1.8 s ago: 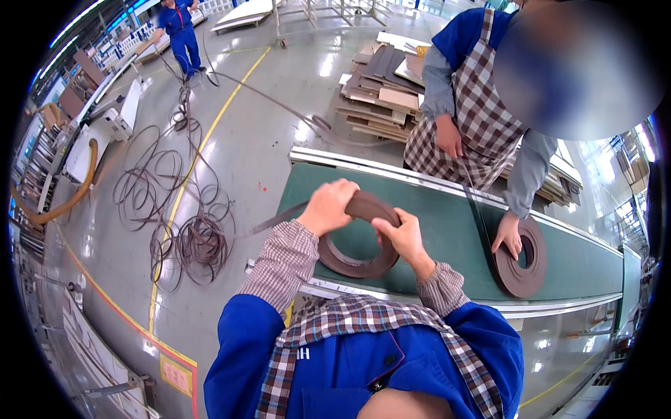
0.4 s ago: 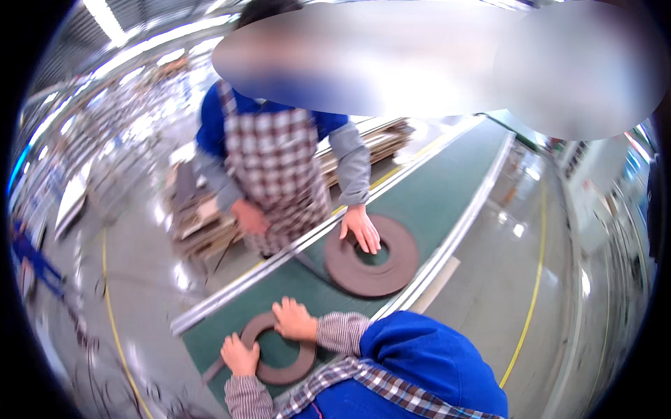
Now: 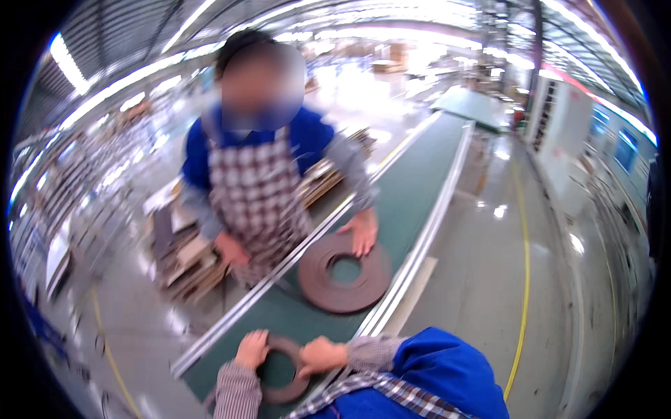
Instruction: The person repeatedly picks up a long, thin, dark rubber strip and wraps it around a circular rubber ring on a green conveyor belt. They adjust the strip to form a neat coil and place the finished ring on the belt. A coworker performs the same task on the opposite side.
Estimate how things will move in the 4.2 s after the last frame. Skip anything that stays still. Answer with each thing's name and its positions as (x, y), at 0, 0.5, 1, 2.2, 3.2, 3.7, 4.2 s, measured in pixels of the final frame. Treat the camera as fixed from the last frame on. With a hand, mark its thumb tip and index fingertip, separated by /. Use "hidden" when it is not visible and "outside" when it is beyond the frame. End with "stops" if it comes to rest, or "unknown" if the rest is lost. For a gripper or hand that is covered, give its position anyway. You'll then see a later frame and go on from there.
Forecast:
brown rubber strip coil: (278, 369) (278, 367) (284, 376) (292, 364) (294, 372) (303, 368) (293, 371)
left hand: (270, 347)/(268, 331) (270, 352)/(258, 337) (266, 374)/(249, 367) (240, 391)/(227, 395) outside unknown
right hand: (303, 376)/(311, 354) (315, 376)/(295, 371) (304, 410)/(290, 395) (330, 383)/(316, 368) (337, 390)/(322, 375) (343, 389)/(329, 373) (332, 394)/(319, 377)

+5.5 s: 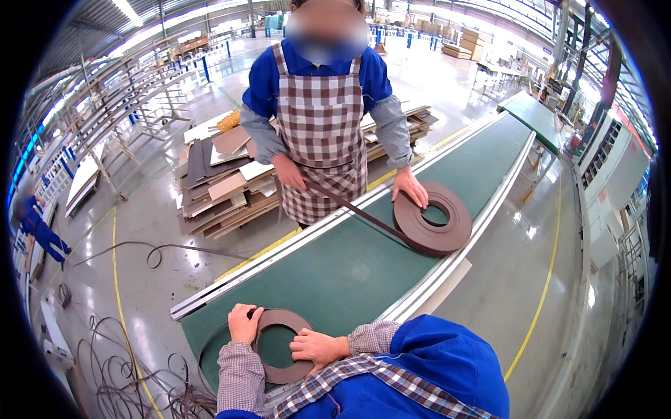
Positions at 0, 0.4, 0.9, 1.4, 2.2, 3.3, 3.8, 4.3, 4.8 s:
brown rubber strip coil: (279, 346) (275, 345) (264, 341) (257, 340) (257, 339) (247, 313) (255, 315) (258, 321) (281, 319)
left hand: (260, 311)/(255, 311) (237, 332)/(234, 333) (243, 335)/(226, 330) (238, 339)/(220, 330) (236, 340)/(222, 338) (255, 296)/(263, 281) (235, 314)/(216, 298) (246, 307)/(243, 292) (273, 304)/(265, 288)
right hand: (309, 376)/(299, 358) (309, 377)/(291, 357) (331, 216)/(341, 202) (352, 226)/(370, 210) (300, 297)/(297, 283) (282, 331)/(261, 316) (241, 352)/(249, 337) (299, 322)/(271, 318) (273, 362)/(270, 341)

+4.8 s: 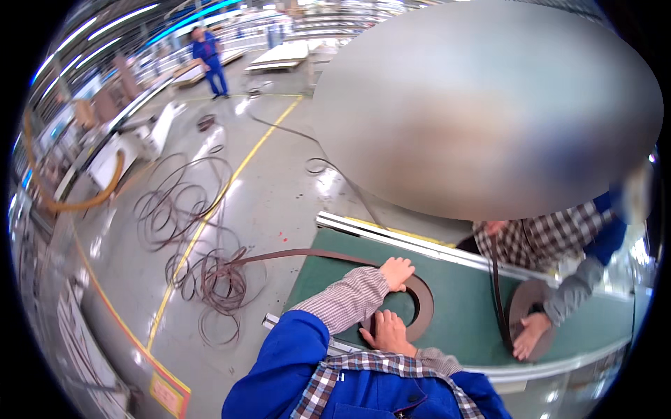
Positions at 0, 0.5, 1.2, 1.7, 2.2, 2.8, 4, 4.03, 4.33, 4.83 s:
brown rubber strip coil: (398, 308) (390, 302) (391, 309) (380, 307) (395, 321) (388, 308) (414, 325) (414, 330) (408, 329) (408, 333)
left hand: (400, 291)/(408, 274) (388, 281)/(391, 271) (391, 296)/(393, 273) (381, 287)/(385, 275) (427, 318)/(429, 315) (371, 304)/(355, 292) (429, 320)/(430, 317) (424, 315)/(427, 311) (397, 297)/(398, 289) (405, 288)/(400, 285)
right hand: (360, 332)/(376, 316) (420, 305)/(418, 292) (378, 345)/(382, 326) (411, 298)/(414, 290) (421, 349)/(407, 334) (359, 338)/(368, 314) (374, 338)/(388, 327) (374, 339)/(389, 327) (380, 350)/(395, 332) (435, 328)/(438, 313)

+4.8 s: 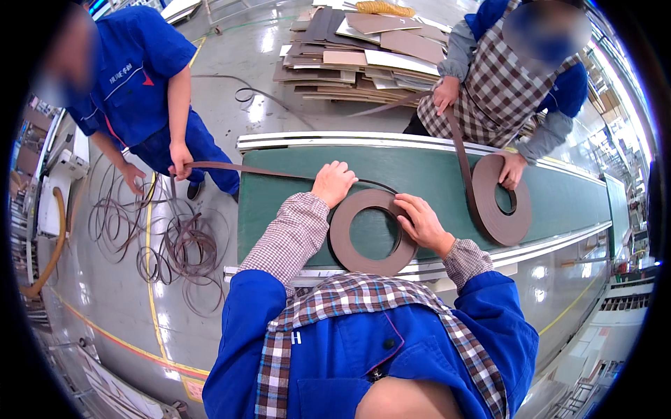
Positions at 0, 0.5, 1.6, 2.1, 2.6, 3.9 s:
brown rubber strip coil: (373, 233) (364, 233) (365, 237) (361, 226) (342, 214) (330, 209)
left hand: (355, 183)/(349, 182) (328, 200)/(319, 202) (384, 215)/(396, 205) (352, 210)/(338, 195) (331, 205)/(317, 176) (346, 197)/(361, 179)
right hand: (401, 220)/(398, 203) (401, 265)/(391, 225) (405, 255)/(387, 232) (341, 268)/(354, 246) (349, 260)/(353, 235) (351, 245)/(339, 214)

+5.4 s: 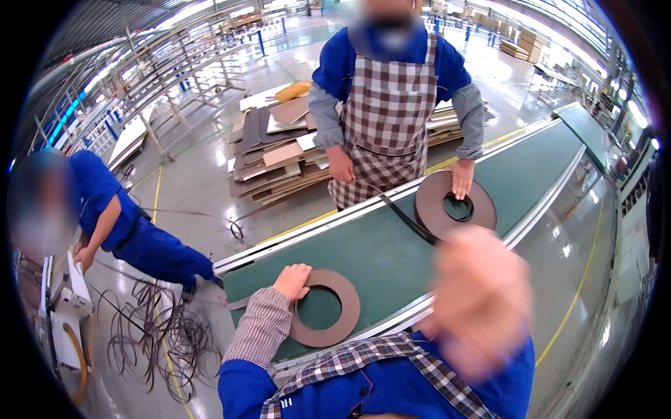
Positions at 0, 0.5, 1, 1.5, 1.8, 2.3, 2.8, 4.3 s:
brown rubber strip coil: (320, 308) (341, 283) (340, 283) (324, 281) (325, 288) (345, 288) (328, 292) (342, 295)
left hand: (319, 282)/(319, 267) (359, 285)/(378, 269) (339, 267)/(334, 239) (301, 279)/(287, 258) (329, 266)/(338, 253) (332, 275)/(324, 248) (312, 277)/(307, 256) (338, 273)/(350, 257)
right hand: (436, 318)/(419, 327) (375, 326)/(353, 308) (362, 320)/(350, 297) (314, 307)/(316, 287) (359, 318)/(342, 296) (369, 325)/(355, 305) (343, 315)/(337, 292) (382, 311)/(365, 294)

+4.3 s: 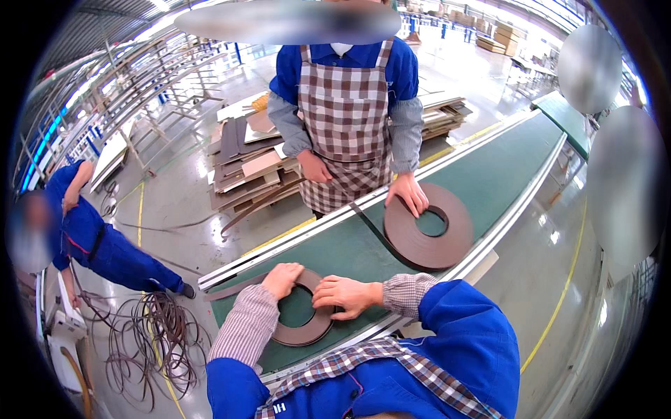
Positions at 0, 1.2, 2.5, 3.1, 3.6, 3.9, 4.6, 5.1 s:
brown rubber strip coil: (297, 307) (303, 314) (276, 322) (276, 319) (292, 309) (292, 313) stops
left hand: (293, 286)/(301, 270) (295, 300)/(278, 287) (280, 307)/(256, 280) (264, 310)/(238, 294) (281, 323)/(263, 324) (267, 310)/(253, 296) (297, 336)/(278, 320) (287, 326)/(287, 313)
right hand: (334, 318)/(315, 304) (339, 325)/(311, 309) (308, 353)/(282, 329) (291, 360)/(289, 336) (299, 320)/(294, 302) (302, 307)/(296, 297) (281, 318)/(285, 317) (319, 321)/(309, 310)

